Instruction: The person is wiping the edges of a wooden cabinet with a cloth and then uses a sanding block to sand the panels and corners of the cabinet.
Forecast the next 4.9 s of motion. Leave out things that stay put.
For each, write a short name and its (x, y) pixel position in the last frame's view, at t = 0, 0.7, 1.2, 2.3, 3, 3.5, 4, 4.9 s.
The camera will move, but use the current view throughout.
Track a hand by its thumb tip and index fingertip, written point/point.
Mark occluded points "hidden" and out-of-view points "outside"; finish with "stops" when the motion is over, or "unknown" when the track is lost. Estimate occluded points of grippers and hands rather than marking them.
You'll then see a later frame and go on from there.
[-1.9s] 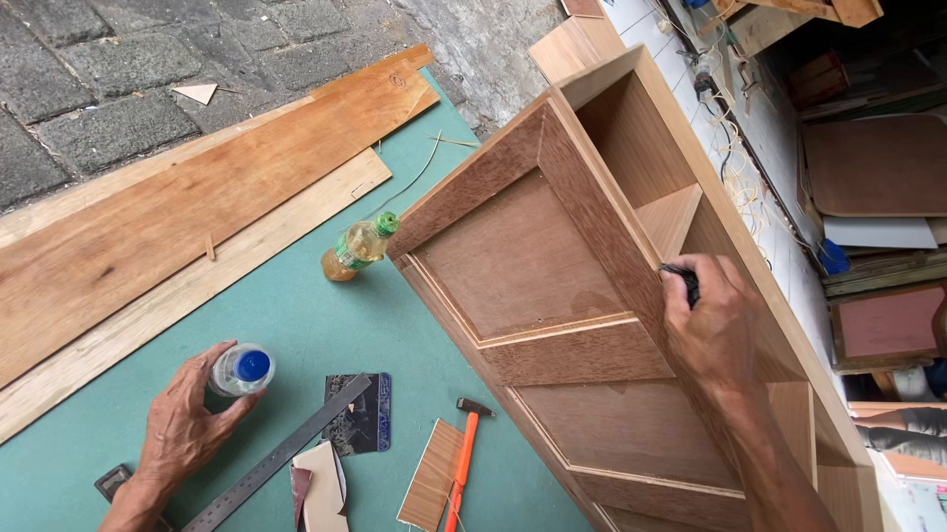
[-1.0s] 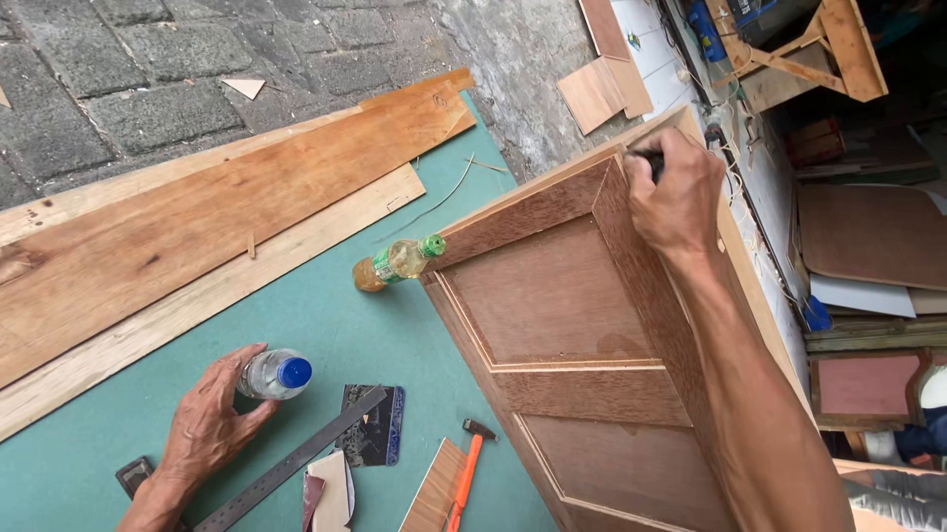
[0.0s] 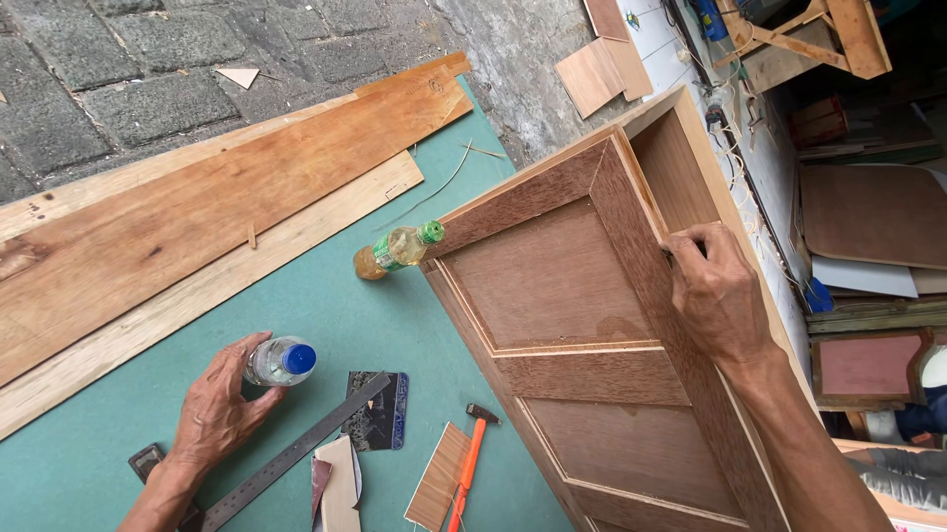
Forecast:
black cloth rag: (691, 248) (705, 264) (651, 192) (621, 137) (628, 146) (656, 198) (685, 271) (705, 302)
right hand: (688, 253)/(665, 241) (684, 249)/(678, 239) (644, 188)/(652, 190) (621, 133)/(628, 132) (625, 142)/(633, 146) (646, 192)/(656, 197) (676, 264)/(678, 268) (695, 292)/(702, 304)

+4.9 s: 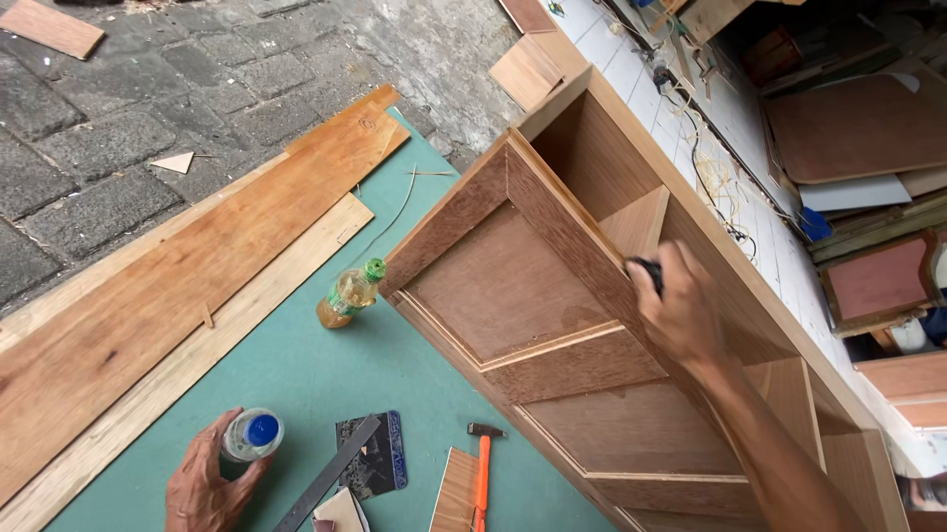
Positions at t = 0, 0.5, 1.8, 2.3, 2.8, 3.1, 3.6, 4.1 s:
black cloth rag: (648, 273) (577, 194) (616, 237) (556, 119) (604, 220) (529, 105) (603, 223) (563, 164)
right hand: (636, 266)/(646, 276) (564, 190)/(577, 192) (605, 237)/(608, 230) (542, 112)/(547, 111) (591, 217)/(600, 220) (518, 104)/(525, 102) (590, 222)/(600, 223) (547, 158)/(551, 159)

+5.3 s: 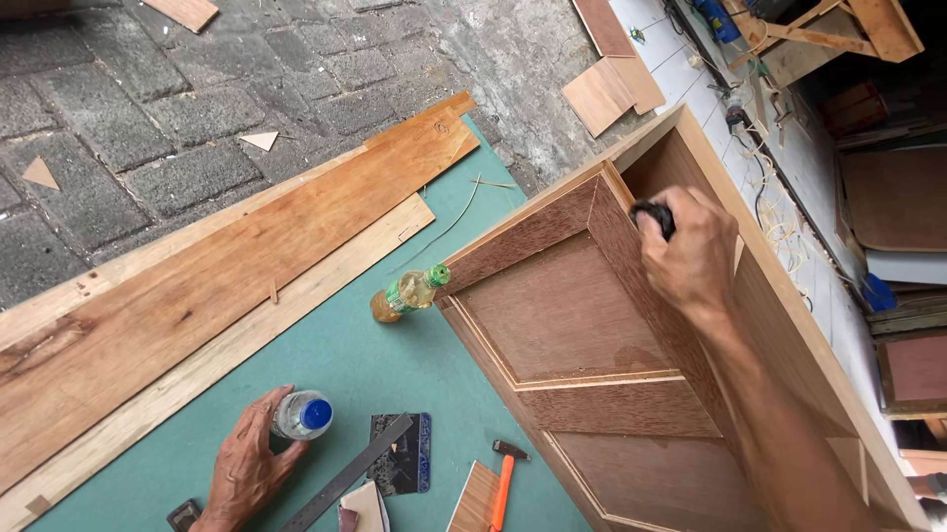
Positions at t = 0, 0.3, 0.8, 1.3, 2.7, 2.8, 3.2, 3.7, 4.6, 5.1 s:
black cloth rag: (654, 217) (660, 226) (637, 183) (622, 158) (622, 170) (612, 157) (648, 213) (636, 171) (726, 432) outside
left hand: (310, 442)/(288, 386) (307, 442)/(288, 387) (308, 441)/(290, 389) (313, 441)/(292, 386) (312, 441)/(293, 388) (309, 441)/(292, 389) (310, 442)/(292, 390) (311, 459)/(273, 376) (593, 261)/(568, 164) unknown
right hand: (645, 209)/(650, 223) (649, 220)/(659, 230) (627, 180)/(635, 188) (612, 156)/(623, 168) (625, 164)/(633, 172) (623, 149)/(625, 156) (647, 204)/(659, 205) (633, 150)/(647, 156) (687, 397)/(668, 378) outside

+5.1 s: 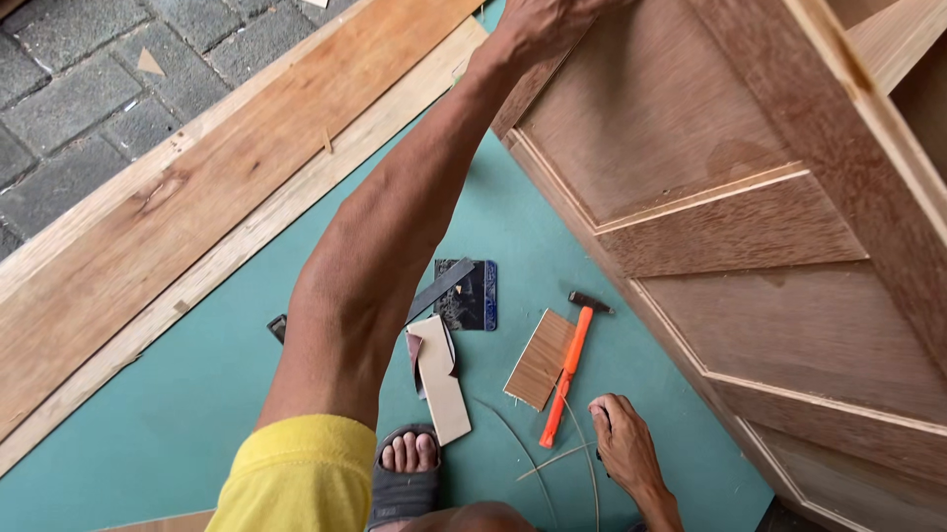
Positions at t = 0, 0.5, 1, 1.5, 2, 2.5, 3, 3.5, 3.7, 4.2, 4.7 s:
flat wooden sanding block: (540, 359) (540, 359) (532, 361) (807, 146) outside outside outside outside outside outside outside
right hand: (597, 408)/(592, 415) (535, 370)/(552, 359) (521, 382)/(546, 361) (736, 218)/(910, 120) (825, 34)/outside outside outside outside outside outside outside

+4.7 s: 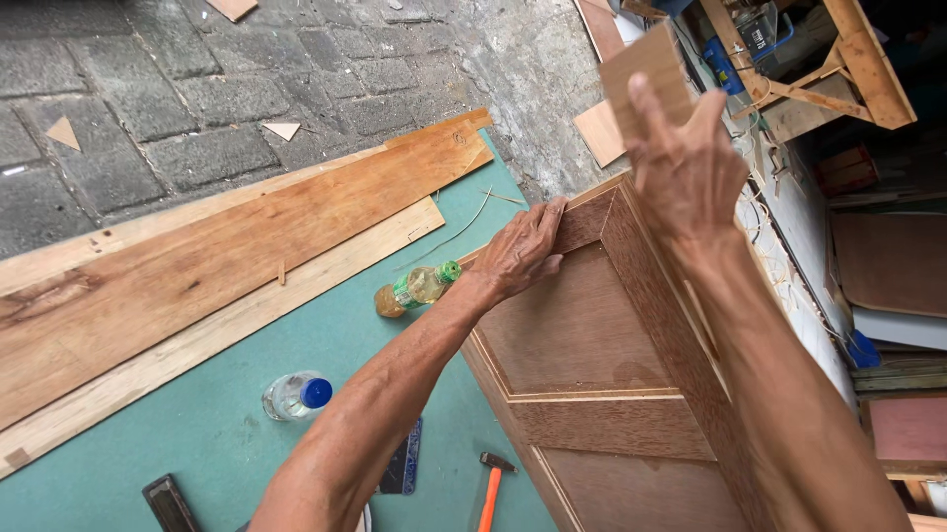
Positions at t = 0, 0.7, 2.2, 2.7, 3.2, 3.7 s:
flat wooden sanding block: (650, 89) (701, 256) outside outside outside hidden
left hand: (556, 262)/(562, 202) (555, 263)/(565, 205) (536, 283)/(535, 249) (481, 478)/(472, 469) outside/(610, 494) outside
right hand: (638, 120)/(647, 73) (682, 292)/(694, 241) outside outside (576, 493)/(574, 491) outside/(742, 506)

